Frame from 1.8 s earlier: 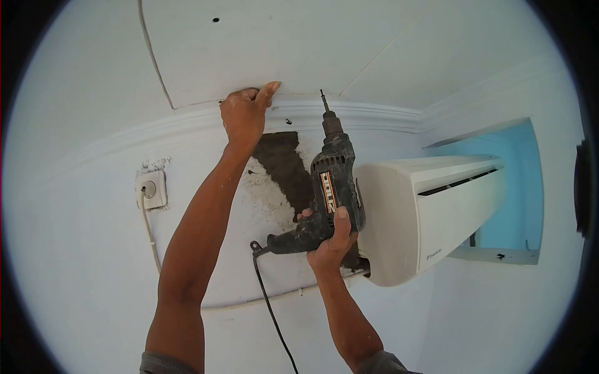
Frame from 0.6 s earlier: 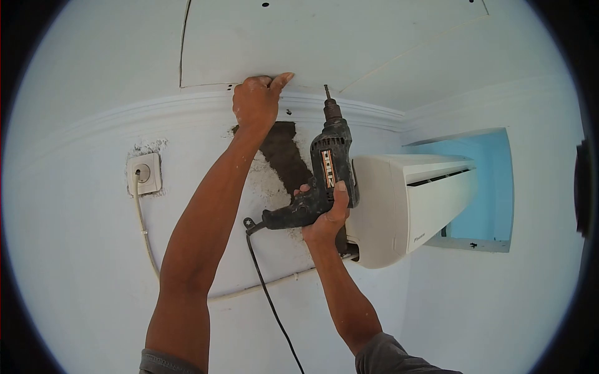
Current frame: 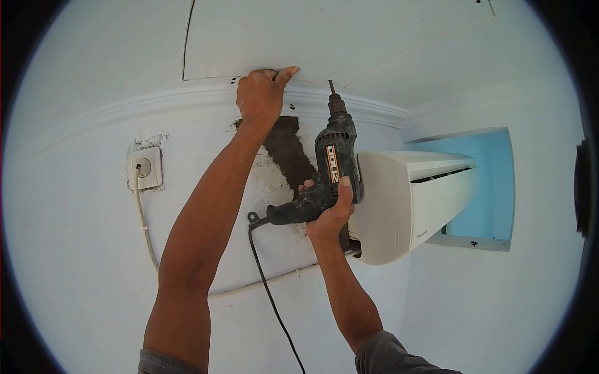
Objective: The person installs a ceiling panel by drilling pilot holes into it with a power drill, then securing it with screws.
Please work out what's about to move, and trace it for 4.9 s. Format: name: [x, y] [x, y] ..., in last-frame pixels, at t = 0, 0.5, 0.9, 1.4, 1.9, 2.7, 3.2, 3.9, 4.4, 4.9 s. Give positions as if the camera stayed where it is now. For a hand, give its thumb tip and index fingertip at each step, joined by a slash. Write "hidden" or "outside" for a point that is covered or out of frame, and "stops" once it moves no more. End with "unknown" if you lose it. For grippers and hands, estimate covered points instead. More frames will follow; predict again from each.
black corded power drill: [334, 167] [336, 165] [401, 290] [477, 359] hidden hidden outside hidden hidden [444, 348]
left hand: [297, 70]/[277, 94] [298, 72]/[279, 96] [325, 85]/[306, 91] [331, 100]/[334, 99] [466, 249]/[466, 245] [475, 238]/[473, 238] [474, 237]/[472, 239] [452, 295]/[451, 300] unknown
right hand: [344, 179]/[335, 171] [349, 177]/[338, 168] [422, 319]/[396, 291] outside/[473, 357] unknown

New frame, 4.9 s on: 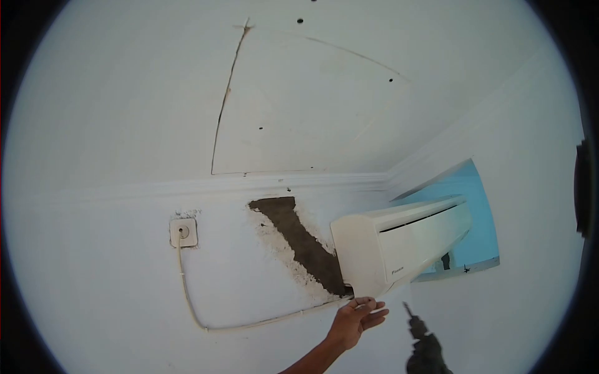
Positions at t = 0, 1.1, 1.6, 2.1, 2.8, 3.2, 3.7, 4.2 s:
black corded power drill: [427, 355] [350, 342] [337, 229] [338, 192] [340, 182] [341, 180] [339, 171] [324, 159]
small black screw: hidden [321, 220] [291, 68] [293, 47] [291, 46] [256, 44] [254, 50] [251, 51]
left hand: [368, 299]/[373, 299] [319, 224]/[333, 230] [284, 68]/[306, 82] [288, 49]/[304, 61] [282, 52]/[300, 65] [314, 96]/[344, 107] [308, 92]/[341, 102] [273, 96]/[327, 80]
right hand: outside outside/[384, 361] [322, 287]/[387, 243] [327, 250]/[385, 192] [332, 248]/[393, 184] [324, 247]/[387, 185] [324, 232]/[380, 169] [349, 219]/[331, 157]

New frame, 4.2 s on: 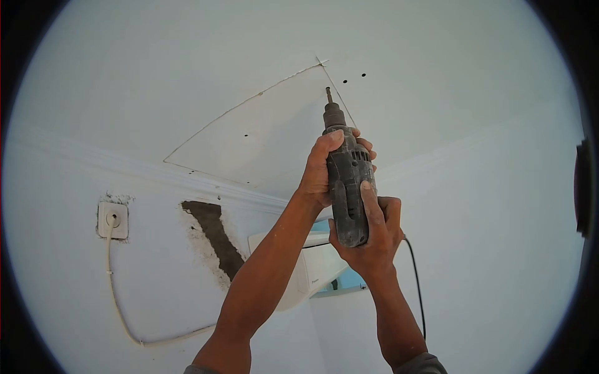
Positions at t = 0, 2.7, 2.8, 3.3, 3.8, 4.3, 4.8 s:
black corded power drill: [349, 182] [280, 353] [274, 358] [225, 290] [198, 251] stops
small black screw: hidden hidden hidden [213, 201] [199, 173] stops
left hand: [340, 132]/[357, 135] [233, 316]/[235, 320] [229, 313]/[231, 317] [216, 205]/[212, 213] [200, 177]/[195, 181] [198, 175]/[193, 179] [202, 172]/[195, 178]
right hand: [342, 223]/[370, 183] [315, 373]/[302, 362] outside/[290, 369] [250, 306]/[217, 298] [214, 267]/[192, 254] stops

